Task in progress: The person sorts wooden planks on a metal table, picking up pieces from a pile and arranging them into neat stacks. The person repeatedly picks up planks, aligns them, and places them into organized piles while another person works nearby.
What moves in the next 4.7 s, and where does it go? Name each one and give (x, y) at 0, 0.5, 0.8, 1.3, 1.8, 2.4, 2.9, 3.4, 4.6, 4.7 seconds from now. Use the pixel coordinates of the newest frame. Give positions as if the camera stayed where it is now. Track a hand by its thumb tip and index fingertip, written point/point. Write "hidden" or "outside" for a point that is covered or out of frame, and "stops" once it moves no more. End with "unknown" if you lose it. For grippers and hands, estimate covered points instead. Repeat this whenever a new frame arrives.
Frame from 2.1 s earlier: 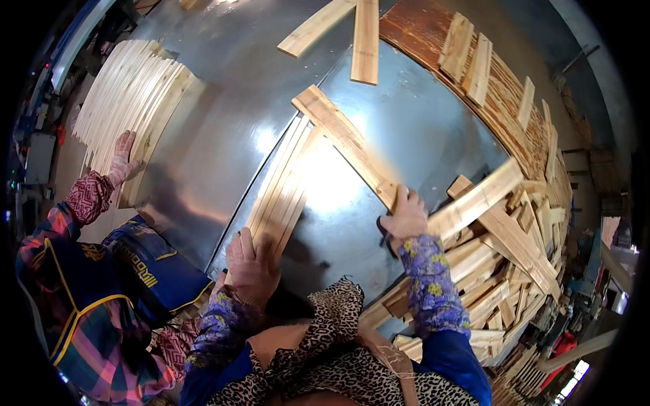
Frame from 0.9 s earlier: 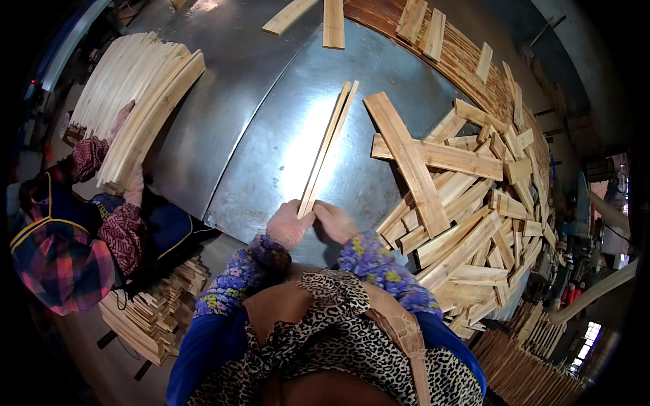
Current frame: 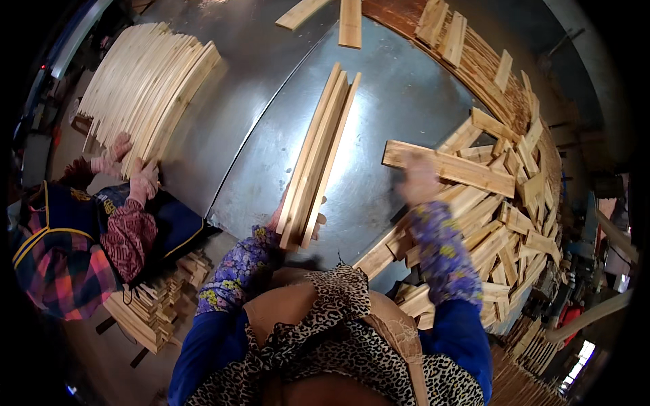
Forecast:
wooden plank: (308, 150) (321, 146) (333, 153) (333, 146) (330, 161) (304, 148) (295, 163) (312, 146) (318, 149) (318, 151)
wooden plank: (318, 159) (329, 155) (343, 161) (344, 152) (342, 165) (312, 154) (301, 169) (316, 150) (324, 155) (325, 154)
wooden plank: (332, 159) (339, 153) (351, 163) (354, 151) (353, 170) (317, 159) (305, 175) (319, 156) (330, 159) (330, 159)
wooden plank: (449, 168) (424, 159) (357, 165) (358, 154) (360, 173) (324, 162) (314, 177) (325, 160) (337, 160) (335, 162)
wooden plank: (455, 142) (455, 142) (455, 142) (447, 127) (377, 188) (321, 190) (277, 203) (296, 174) hidden hidden
wooden plank: hidden hidden hidden hidden (407, 205) (396, 218) (391, 233) (396, 227) (334, 191) (343, 163)
left hand: (294, 185)/(324, 197) (298, 179)/(330, 191) (319, 198)/(335, 203) (311, 186)/(335, 195) (319, 203)/(332, 205) (283, 228)/(265, 191) (268, 227)/(251, 204) (292, 225)/(276, 187) (305, 227)/(283, 193) (308, 228)/(284, 191)
right hand: (405, 178)/(403, 158) (423, 143)/(424, 139) (379, 145)/(390, 145) (423, 150)/(441, 147) (351, 211)/(359, 196) (387, 197)/(412, 191) (399, 194)/(418, 194) (412, 208)/(414, 199) (317, 216)/(329, 196) (317, 213)/(325, 193)

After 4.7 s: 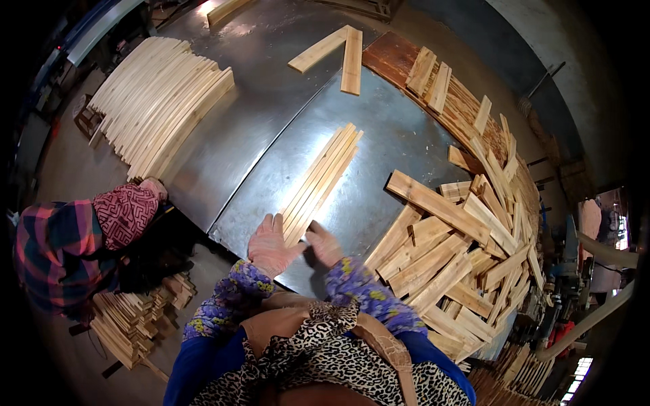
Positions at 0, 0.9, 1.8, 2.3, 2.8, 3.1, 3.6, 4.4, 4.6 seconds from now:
wooden plank: (311, 178) (271, 179) (221, 131) (189, 120) hidden hidden hidden hidden hidden
wooden plank: (317, 180) (281, 182) (227, 134) (194, 121) hidden hidden hidden hidden hidden
wooden plank: (321, 184) (290, 183) (233, 137) (199, 122) hidden hidden hidden hidden hidden
wooden plank: (325, 187) (297, 185) (238, 140) (203, 124) hidden hidden hidden hidden hidden
wooden plank: (330, 191) (302, 187) (242, 143) (208, 126) hidden hidden hidden hidden hidden
wooden plank: hidden hidden hidden hidden (460, 216) (421, 225) (431, 201) (349, 215) (339, 216)
left hand: (299, 246)/(278, 213) (264, 209)/(276, 210) (219, 186)/(196, 168) (190, 141)/(209, 134) (218, 199)/(198, 185) (348, 210)/(345, 185) (390, 226)/(395, 202) (337, 220)/(340, 223) (331, 206)/(329, 213)
right hand: (306, 236)/(312, 219) (317, 172)/(302, 177) (180, 17)/(180, 15) (362, 186)/(370, 166) (432, 215)/(444, 204) (469, 223)/(477, 238) (457, 216)/(467, 214) (401, 276)/(429, 272) (402, 289)/(429, 285)

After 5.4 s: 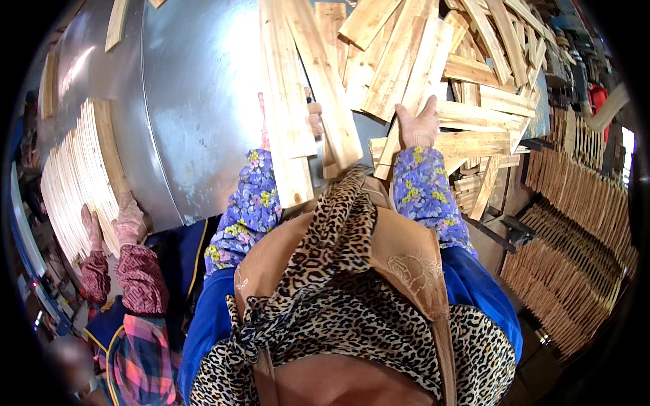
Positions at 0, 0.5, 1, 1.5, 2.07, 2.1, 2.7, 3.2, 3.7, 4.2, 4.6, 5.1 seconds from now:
wooden plank: (284, 81) (271, 94) (203, 84) (144, 115) (110, 139) (110, 139) hidden hidden hidden hidden hidden hidden
wooden plank: (323, 81) (283, 78) (212, 80) (148, 113) (113, 133) (113, 133) hidden hidden hidden hidden hidden hidden
pale wooden plank: (419, 91) (289, 72) (213, 80) (151, 112) (118, 131) (118, 131) hidden hidden hidden hidden hidden hidden
wooden plank: (333, 46) (333, 46) (253, 75) (147, 111) (122, 127) (122, 127) hidden hidden hidden hidden hidden hidden
long wooden plank: hidden hidden hidden (334, 14) (334, 14) (334, 14) (334, 14) (334, 14) (334, 14) (334, 14) (334, 14) (194, 145)
wooden plank: hidden hidden hidden outside outside outside (214, 25) (200, 59) (146, 152) (151, 146) (156, 152) hidden
wooden plank: hidden hidden hidden outside outside outside outside outside (227, 35) (183, 99) (150, 129) (123, 159)
left hand: (258, 90)/(308, 92) (258, 95)/(288, 93) (233, 137)/(202, 126) (183, 179)/(154, 177) (150, 174)/(131, 168) (161, 147)/(149, 142) (234, 60)/(241, 58) (223, 70)/(225, 62) (149, 191)/(137, 180) (154, 176)/(138, 177) (197, 384)/(199, 384) (155, 330)/(151, 334)
right hand: (401, 107)/(436, 99) (298, 66)/(318, 45) (278, 86)/(292, 58) (248, 77)/(247, 62) outside outside outside (257, 80)/(251, 64) (281, 30)/(260, 10) (182, 86)/(194, 83) (145, 118)/(156, 119) (203, 167)/(177, 148)

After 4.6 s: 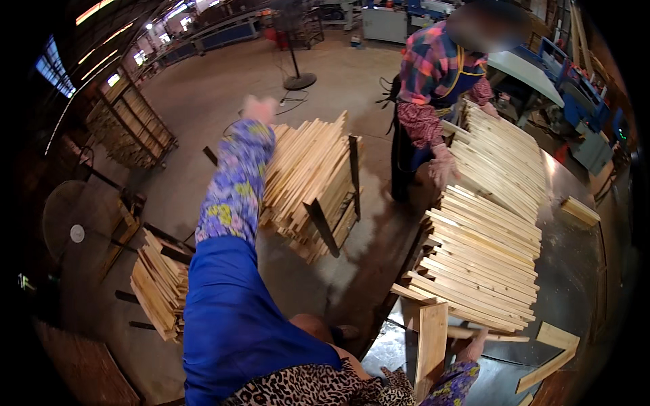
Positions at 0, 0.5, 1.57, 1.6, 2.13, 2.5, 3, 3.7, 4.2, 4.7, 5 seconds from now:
long wooden plank: (431, 347) (446, 360) (480, 317) (474, 327) (474, 327) hidden hidden hidden hidden hidden hidden
wooden plank: (477, 335) (488, 316) hidden hidden hidden hidden hidden hidden hidden hidden hidden
wooden plank: hidden outside (480, 399) outside (469, 405) (478, 342) (473, 340) hidden hidden hidden hidden
wooden plank: hidden hidden hidden hidden outside outside outside (496, 364) (481, 350) outside (491, 305)
long wooden plank: hidden outside outside outside outside outside outside (464, 399) (463, 332) (463, 332) hidden
left hand: (283, 112)/(281, 111) (377, 195)/(377, 173) (452, 324)/(472, 312) (445, 342)/(466, 333) (424, 394)/(424, 395) (421, 308)/(444, 295) outside (486, 355)/(477, 389) (465, 346)/(450, 375) (448, 402)/(451, 395) (466, 283)/(465, 275)
right hand: (487, 333)/(478, 331) (415, 369)/(444, 362) outside outside outside outside outside (433, 392)/(444, 390) (452, 383)/(446, 357) outside outside

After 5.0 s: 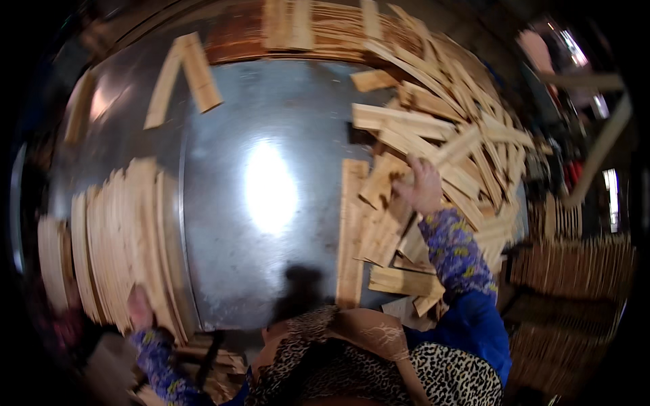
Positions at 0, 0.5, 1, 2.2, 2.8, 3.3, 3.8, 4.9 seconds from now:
wooden plank: (449, 154) (451, 138) (430, 192) (356, 200) (333, 183) (328, 185) (328, 178) (164, 291)
wooden plank: (427, 154) (427, 154) (429, 155) (375, 189) (323, 190) (332, 190) (331, 178) (184, 256)
wooden plank: hidden hidden hidden (454, 136) (440, 137) (344, 183) (341, 176) (186, 260)
pair of wooden planks: hidden hidden hidden (396, 103) (396, 103) (396, 103) (391, 137) (203, 235)
left hand: (141, 291)/(141, 287) (296, 205)/(282, 188) (367, 206)/(359, 202) (310, 204)/(332, 208) (292, 194)/(323, 197) (304, 197)/(334, 193) (309, 189)/(332, 188) (236, 298)/(203, 284)
right hand: (392, 178)/(406, 153) (417, 148)/(436, 146) (435, 176)/(441, 152) (369, 174)/(355, 181) (431, 137)/(429, 119) (350, 137)/(357, 115) (371, 127)/(369, 118) (197, 256)/(219, 233)

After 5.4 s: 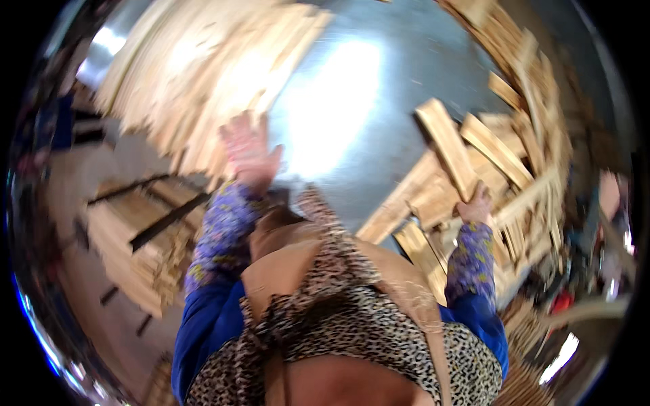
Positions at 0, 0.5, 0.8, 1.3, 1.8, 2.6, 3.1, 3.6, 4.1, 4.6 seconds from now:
wooden plank: (449, 150) (438, 153) (391, 130) (270, 96) (264, 112) (264, 112) (264, 112) hidden hidden hidden
wooden plank: hidden hidden hidden (432, 133) (294, 108) (298, 112) (292, 114) (287, 78) stops
wide wooden plank: hidden hidden hidden (221, 73) (221, 73) hidden hidden (206, 103) (212, 22) (196, 54)
left hand: (278, 144)/(262, 113) (410, 178)/(407, 175) (365, 165)/(357, 153) (257, 153)/(250, 128) (185, 163)/(184, 161) (170, 115)/(160, 100) (211, 182)/(204, 175) (145, 171)/(127, 156) (192, 82)/(162, 57) (190, 86)/(175, 62)
right hand: (457, 198)/(478, 175) (461, 188)/(466, 182) (498, 198)/(508, 201) (406, 150)/(420, 146) (270, 145)/(290, 126) (276, 131)/(288, 119) (275, 142)/(292, 128) (206, 117)/(195, 67) (290, 72)/(307, 62) (457, 113)/(478, 105)

